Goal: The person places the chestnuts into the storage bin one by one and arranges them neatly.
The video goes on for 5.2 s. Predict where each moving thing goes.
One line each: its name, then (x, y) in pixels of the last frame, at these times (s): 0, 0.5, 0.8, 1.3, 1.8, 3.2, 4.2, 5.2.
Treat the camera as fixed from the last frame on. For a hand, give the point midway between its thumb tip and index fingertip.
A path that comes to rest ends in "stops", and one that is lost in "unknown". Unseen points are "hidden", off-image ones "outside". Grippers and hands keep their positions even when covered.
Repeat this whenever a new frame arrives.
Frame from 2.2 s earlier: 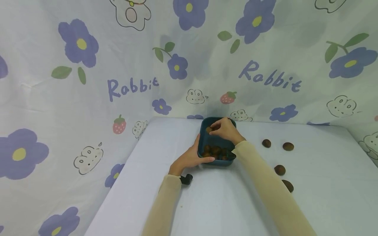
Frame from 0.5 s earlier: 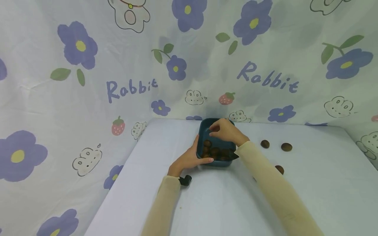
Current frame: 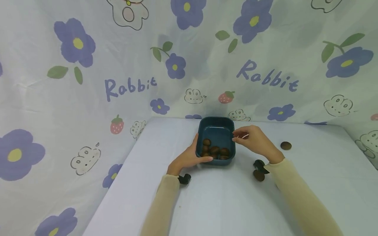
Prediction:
brown chestnut: (260, 164) (260, 164) (260, 164) (260, 164) (260, 163) (256, 155) (244, 138) (223, 132)
right hand: (227, 138) (246, 151) (250, 156) (252, 163) (254, 165) (250, 156) (238, 140) (218, 133)

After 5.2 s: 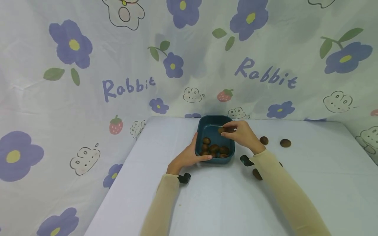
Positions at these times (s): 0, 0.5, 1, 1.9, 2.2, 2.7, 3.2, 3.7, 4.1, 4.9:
brown chestnut: (221, 130) (216, 131) (214, 134) (214, 140) stops
right hand: (216, 131) (210, 131) (208, 135) (207, 140) (207, 140) (206, 142) (205, 136) (216, 129) (247, 127) (285, 132)

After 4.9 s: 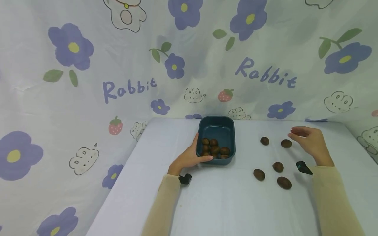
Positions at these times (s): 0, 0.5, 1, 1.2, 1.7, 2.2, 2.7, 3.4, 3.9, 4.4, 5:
brown chestnut: (286, 144) (286, 144) (286, 143) (285, 143) (284, 143) (284, 138) (275, 134) (257, 134) (241, 133) (231, 136) (224, 138)
right hand: (285, 132) (286, 139) (284, 143) (281, 144) (280, 144) (279, 139) (271, 135) (253, 135) (236, 134) (225, 136) (218, 138)

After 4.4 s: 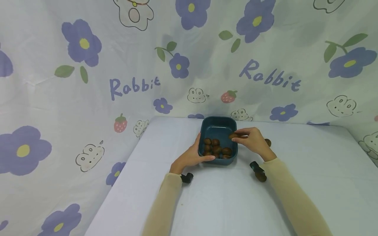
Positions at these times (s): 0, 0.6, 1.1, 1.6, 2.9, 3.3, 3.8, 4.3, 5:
brown chestnut: (234, 136) (227, 138) (226, 141) (226, 144) stops
right hand: (228, 136) (221, 139) (219, 142) (219, 145) (257, 139) (275, 153) (283, 173) (280, 186) (279, 181)

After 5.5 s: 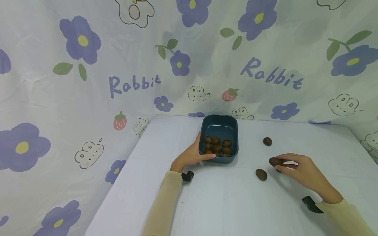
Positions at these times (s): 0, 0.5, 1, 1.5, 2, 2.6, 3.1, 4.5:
brown chestnut: (276, 162) (261, 144) (243, 130) (229, 125) (218, 123) (210, 126) (210, 130) (210, 134)
right hand: (272, 165) (257, 145) (238, 131) (224, 126) (213, 123) (204, 126) (204, 131) (220, 121)

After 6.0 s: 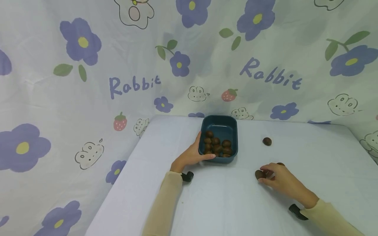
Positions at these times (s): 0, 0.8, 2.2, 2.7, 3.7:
brown chestnut: (260, 174) (258, 161) (231, 121) (223, 122) (220, 133)
right hand: (254, 178) (255, 164) (227, 122) (218, 123) (213, 133)

